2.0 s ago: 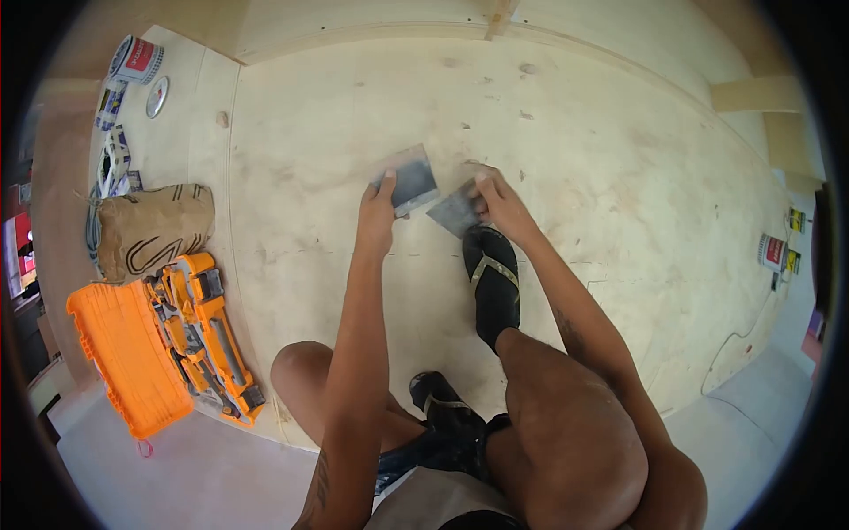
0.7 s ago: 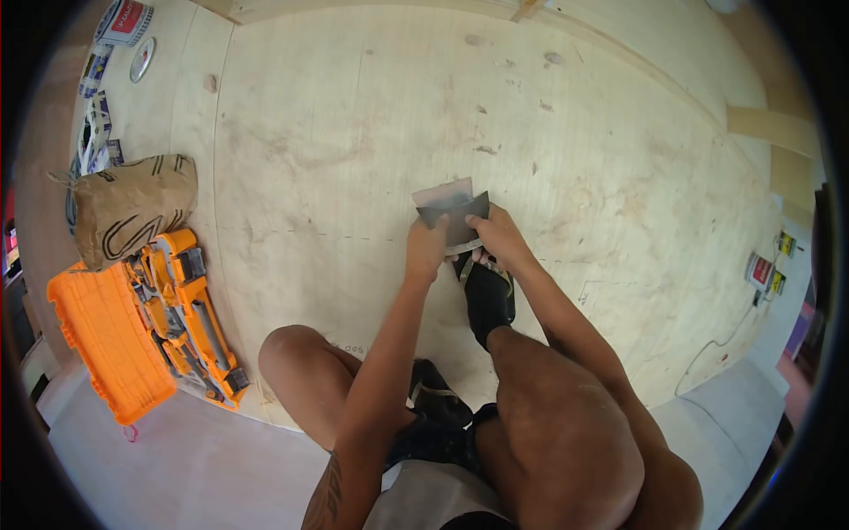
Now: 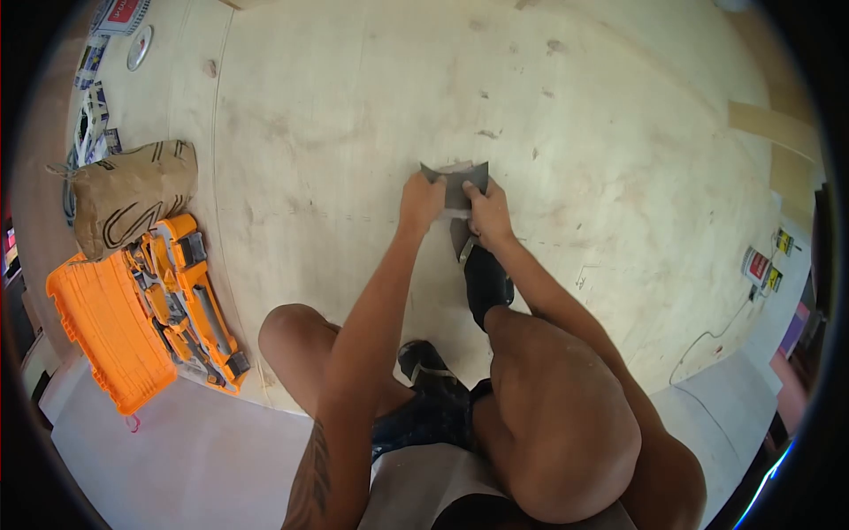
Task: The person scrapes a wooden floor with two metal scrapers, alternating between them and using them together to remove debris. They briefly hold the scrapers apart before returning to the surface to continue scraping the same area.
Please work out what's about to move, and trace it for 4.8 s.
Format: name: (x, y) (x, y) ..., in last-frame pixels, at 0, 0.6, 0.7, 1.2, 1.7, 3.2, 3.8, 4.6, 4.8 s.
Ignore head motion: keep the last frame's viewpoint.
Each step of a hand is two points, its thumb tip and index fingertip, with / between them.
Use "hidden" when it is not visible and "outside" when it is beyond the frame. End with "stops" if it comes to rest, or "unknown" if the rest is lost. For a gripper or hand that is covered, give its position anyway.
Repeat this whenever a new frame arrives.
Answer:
putty-stained metal scraper: (455, 168) (455, 168) (455, 168) (455, 168) (455, 168) hidden (444, 188) (449, 168) (449, 168)
dark flexible metal scraper: (455, 189) (453, 202) (452, 177) (456, 203) (457, 184) (444, 178) (502, 174) (436, 211) (435, 193)
left hand: (441, 179)/(435, 184) (440, 180)/(436, 189) (441, 171)/(436, 187) (438, 174)/(433, 182) (444, 172)/(440, 187) (432, 162)/(427, 174) (462, 222)/(443, 202) (427, 195)/(427, 203) (425, 175)/(420, 186)
right hand: (470, 179)/(466, 182) (466, 181)/(463, 182) (466, 175)/(462, 178) (471, 177)/(467, 184) (471, 177)/(467, 182) (458, 167)/(455, 169) (526, 169)/(523, 179) (449, 197)/(448, 203) (447, 183)/(445, 189)

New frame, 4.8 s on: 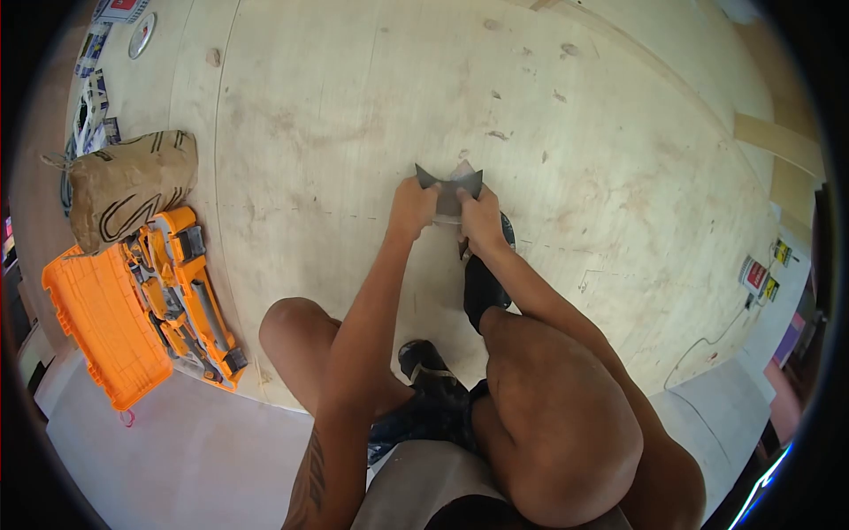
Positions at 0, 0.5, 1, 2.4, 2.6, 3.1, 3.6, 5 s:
dark flexible metal scraper: (448, 196) (451, 186) (457, 204) (463, 189) (466, 186) (475, 182) (465, 199) (452, 181)
left hand: (439, 178)/(433, 188) (443, 176)/(439, 190) (445, 181)/(438, 189) (444, 168)/(439, 173) (450, 168)/(445, 170) (461, 166)/(455, 171) (451, 176)/(448, 183) (438, 165)/(431, 170)
right hand: (461, 187)/(458, 192) (466, 183)/(460, 186) (471, 184)/(466, 188) (476, 175)/(470, 180) (480, 174)/(474, 179) (487, 168)/(482, 173) (479, 181)/(473, 186) (466, 174)/(461, 180)

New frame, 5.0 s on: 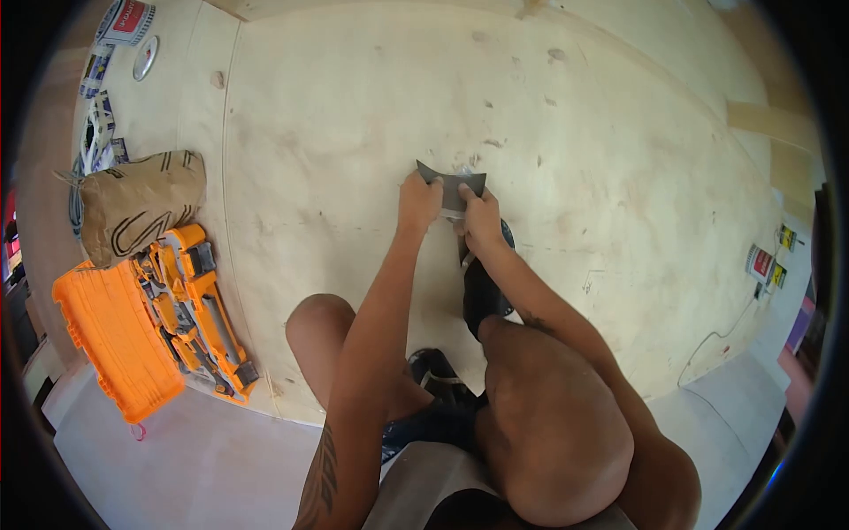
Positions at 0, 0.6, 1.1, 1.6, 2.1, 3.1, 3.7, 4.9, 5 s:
dark flexible metal scraper: (452, 192) (453, 186) (464, 183) (465, 177) (468, 172) (465, 172) (474, 197) (467, 168) (466, 170)
left hand: (438, 178)/(432, 183) (438, 171)/(433, 176) (444, 168)/(436, 171) (447, 162)/(442, 174) (450, 156)/(443, 164) (448, 160)/(445, 173) (458, 180)/(453, 187) (450, 162)/(447, 172) (449, 165)/(447, 176)
right hand: (465, 184)/(461, 191) (465, 176)/(461, 183) (473, 172)/(470, 176) (474, 174)/(472, 179) (473, 165)/(471, 169) (475, 164)/(474, 171) (488, 180)/(484, 185) (477, 161)/(473, 169) (478, 163)/(474, 171)

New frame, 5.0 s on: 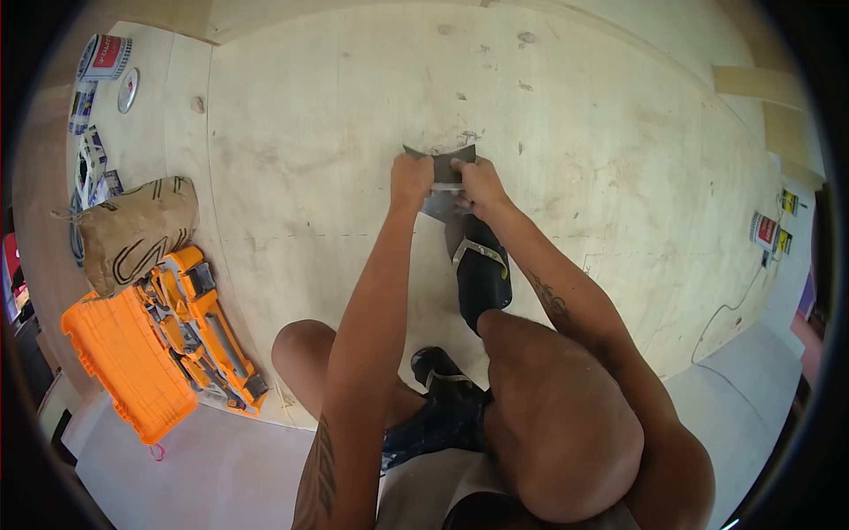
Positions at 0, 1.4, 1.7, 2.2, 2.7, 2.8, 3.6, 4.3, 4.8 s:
dark flexible metal scraper: (444, 167) (446, 188) (440, 176) (442, 203) (553, 139) (555, 146) (552, 198) (546, 196) (543, 194)
left hand: (427, 165)/(427, 175) (431, 177)/(434, 184) (423, 175)/(425, 185) (426, 184)/(427, 192) (460, 180)/(474, 160) (456, 190)/(476, 168) (432, 207)/(434, 172) (434, 209)/(410, 192) (422, 202)/(413, 205)
right hand: (455, 159)/(452, 168) (458, 173)/(455, 185) (451, 166)/(449, 177) (453, 181)/(452, 189) (572, 141)/(564, 148) (576, 148)/(568, 154) (569, 200)/(563, 206) (561, 196)/(556, 200) (559, 195)/(555, 202)

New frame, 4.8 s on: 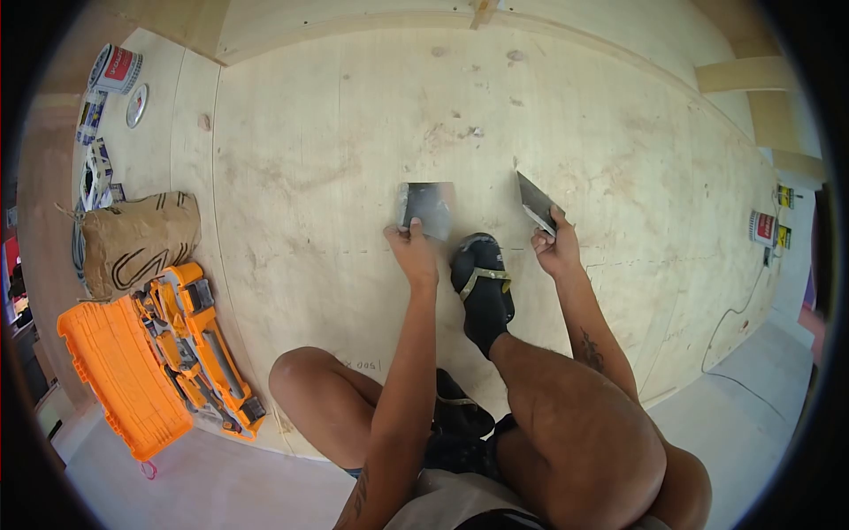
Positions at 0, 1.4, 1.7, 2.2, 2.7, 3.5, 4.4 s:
putty-stained metal scraper: (427, 209) (464, 195) stops
dark flexible metal scraper: (537, 204) (464, 196) (468, 218) (463, 185) (461, 210) (458, 184) (471, 167)
left hand: (419, 218)/(409, 221) (449, 185)/(447, 196) (449, 197)/(442, 204) (447, 179)/(437, 189) (442, 188)/(432, 194) (441, 174)/(432, 185) (454, 157)/(448, 166)
right hand: (553, 204)/(550, 211) (477, 185)/(473, 192) (479, 197)/(475, 203) (474, 179)/(470, 185) (471, 190)/(467, 196) (465, 179)/(464, 184) (484, 159)/(479, 163)

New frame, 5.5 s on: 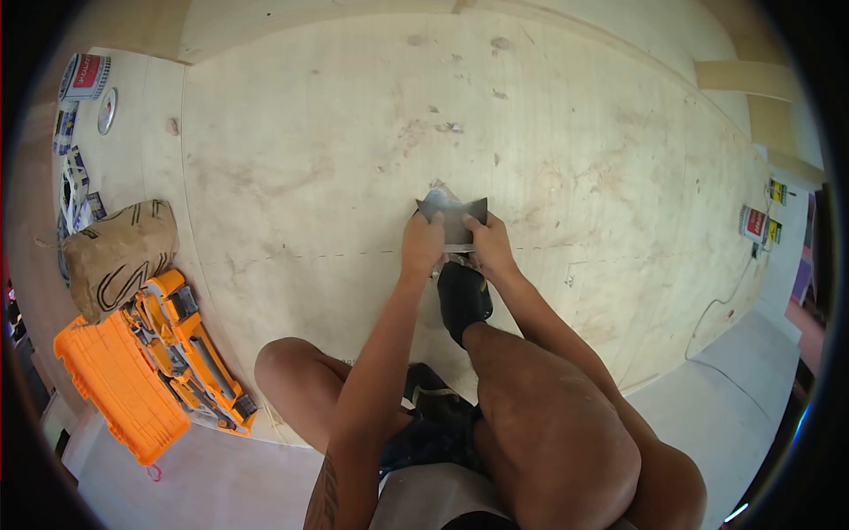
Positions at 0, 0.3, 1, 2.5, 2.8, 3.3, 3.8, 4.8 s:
dark flexible metal scraper: (456, 225) (454, 219) (458, 218) (461, 222) (449, 208) (449, 201) (442, 194) (442, 205)
left hand: (439, 209)/(441, 222) (435, 198)/(433, 210) (439, 201)/(437, 215) (440, 199)/(433, 214) (430, 191)/(427, 206) (430, 183)/(422, 192) (424, 178)/(417, 188) (421, 185)/(414, 198)
right hand: (468, 213)/(463, 219) (467, 205)/(460, 209) (467, 207)/(461, 212) (470, 204)/(464, 209) (460, 191)/(457, 198) (463, 188)/(459, 195) (450, 187)/(448, 191) (450, 192)/(451, 198)

